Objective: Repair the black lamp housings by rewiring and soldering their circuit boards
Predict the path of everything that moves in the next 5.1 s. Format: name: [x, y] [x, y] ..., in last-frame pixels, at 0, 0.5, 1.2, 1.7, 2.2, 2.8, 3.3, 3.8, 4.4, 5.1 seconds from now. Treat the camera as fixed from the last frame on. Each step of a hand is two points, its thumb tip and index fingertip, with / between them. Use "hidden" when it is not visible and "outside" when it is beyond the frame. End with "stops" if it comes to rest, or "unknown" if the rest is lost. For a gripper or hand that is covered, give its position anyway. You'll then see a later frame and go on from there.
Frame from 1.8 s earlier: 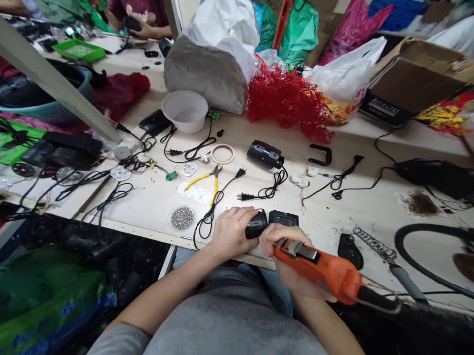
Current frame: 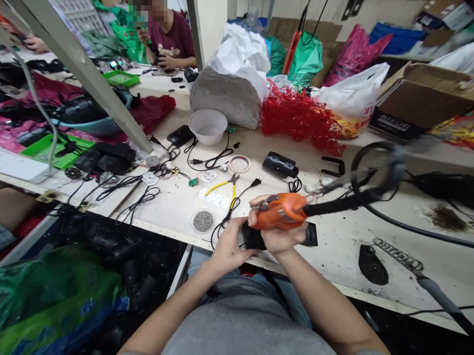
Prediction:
orange electric screwdriver: [278, 212] [284, 203] [289, 206] [346, 266] [313, 251] [444, 216] [467, 211] stops
black lamp housing with circuit board and cord: [253, 238] [256, 238] [253, 236] [261, 232] [259, 231] [266, 231] [263, 227] stops
curved black housing cover: [255, 236] [257, 235] [255, 233] [263, 227] [262, 226] [268, 227] [266, 224] [265, 222] [266, 221] [269, 219]
right hand: [308, 222]/[260, 205] [306, 208]/[258, 199] [307, 219]/[261, 203] [374, 287]/[288, 234] [327, 265]/[272, 235] [450, 209]/[385, 190] [321, 227]/[340, 205] [256, 235]/[267, 207] stops

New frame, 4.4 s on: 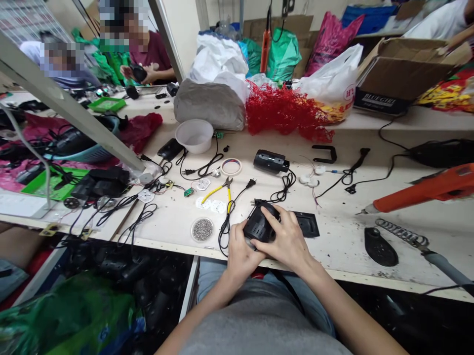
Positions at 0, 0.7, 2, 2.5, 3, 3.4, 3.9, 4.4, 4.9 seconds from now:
curved black housing cover: [263, 220] [265, 218] [308, 199] stops
left hand: [258, 244]/[248, 221] [260, 244]/[249, 221] [265, 236]/[245, 213] [264, 235]/[243, 214] [258, 236]/[243, 215] [254, 238]/[244, 219] [252, 239]/[245, 219] [259, 239]/[242, 217] [265, 240]/[244, 212]
right hand: [255, 235]/[260, 207] [256, 234]/[261, 205] [281, 222]/[273, 222] [274, 222]/[267, 223] [270, 241]/[258, 237] [262, 247]/[251, 240] [259, 249]/[249, 239] [274, 221]/[267, 222] [268, 222]/[263, 221]

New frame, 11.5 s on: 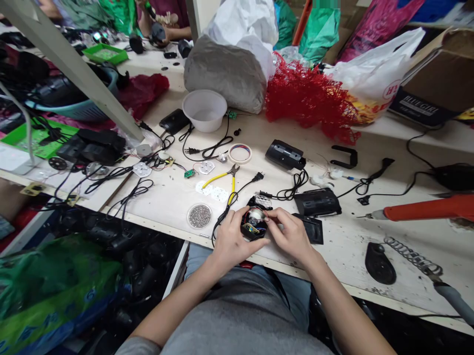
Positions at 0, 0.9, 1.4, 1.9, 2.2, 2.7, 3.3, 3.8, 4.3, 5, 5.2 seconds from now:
right hand: [269, 218]/[262, 217] [270, 217]/[263, 219] [271, 217]/[265, 220] [271, 217]/[266, 218] [265, 215]/[266, 216] [268, 214]/[269, 215] [269, 216]/[270, 221] [270, 215]/[272, 220] [271, 215]/[273, 221] [272, 217]/[273, 225] [272, 214]/[272, 220]

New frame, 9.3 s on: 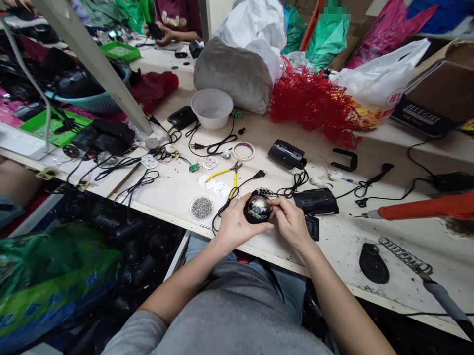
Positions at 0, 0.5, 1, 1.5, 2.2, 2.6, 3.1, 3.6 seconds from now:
left hand: [269, 225]/[252, 194] [261, 229]/[251, 203] [247, 208]/[250, 206] [246, 210]/[249, 209] [253, 200]/[248, 207] [255, 200]/[247, 207] [245, 201]/[245, 200] [242, 231]/[243, 225]
right hand: [275, 206]/[268, 206] [275, 211]/[266, 210] [269, 210]/[267, 212] [267, 210]/[267, 218] [266, 208]/[264, 213] [267, 209]/[262, 215] [270, 210]/[262, 209] [272, 232]/[265, 231]

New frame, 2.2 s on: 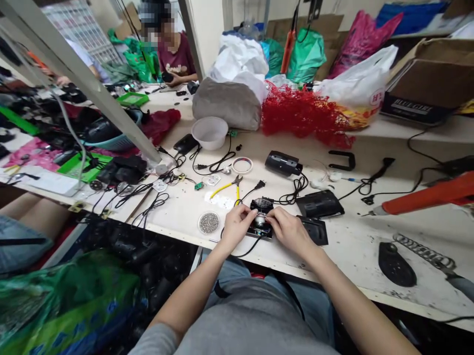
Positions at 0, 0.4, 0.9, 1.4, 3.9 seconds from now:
left hand: [256, 209]/[252, 217] [257, 209]/[251, 217] [247, 211]/[248, 211] [248, 241]/[249, 235] [263, 241]/[270, 203]
right hand: [269, 216]/[268, 221] [270, 217]/[266, 223] [273, 218]/[266, 218] [277, 239]/[270, 239] unknown

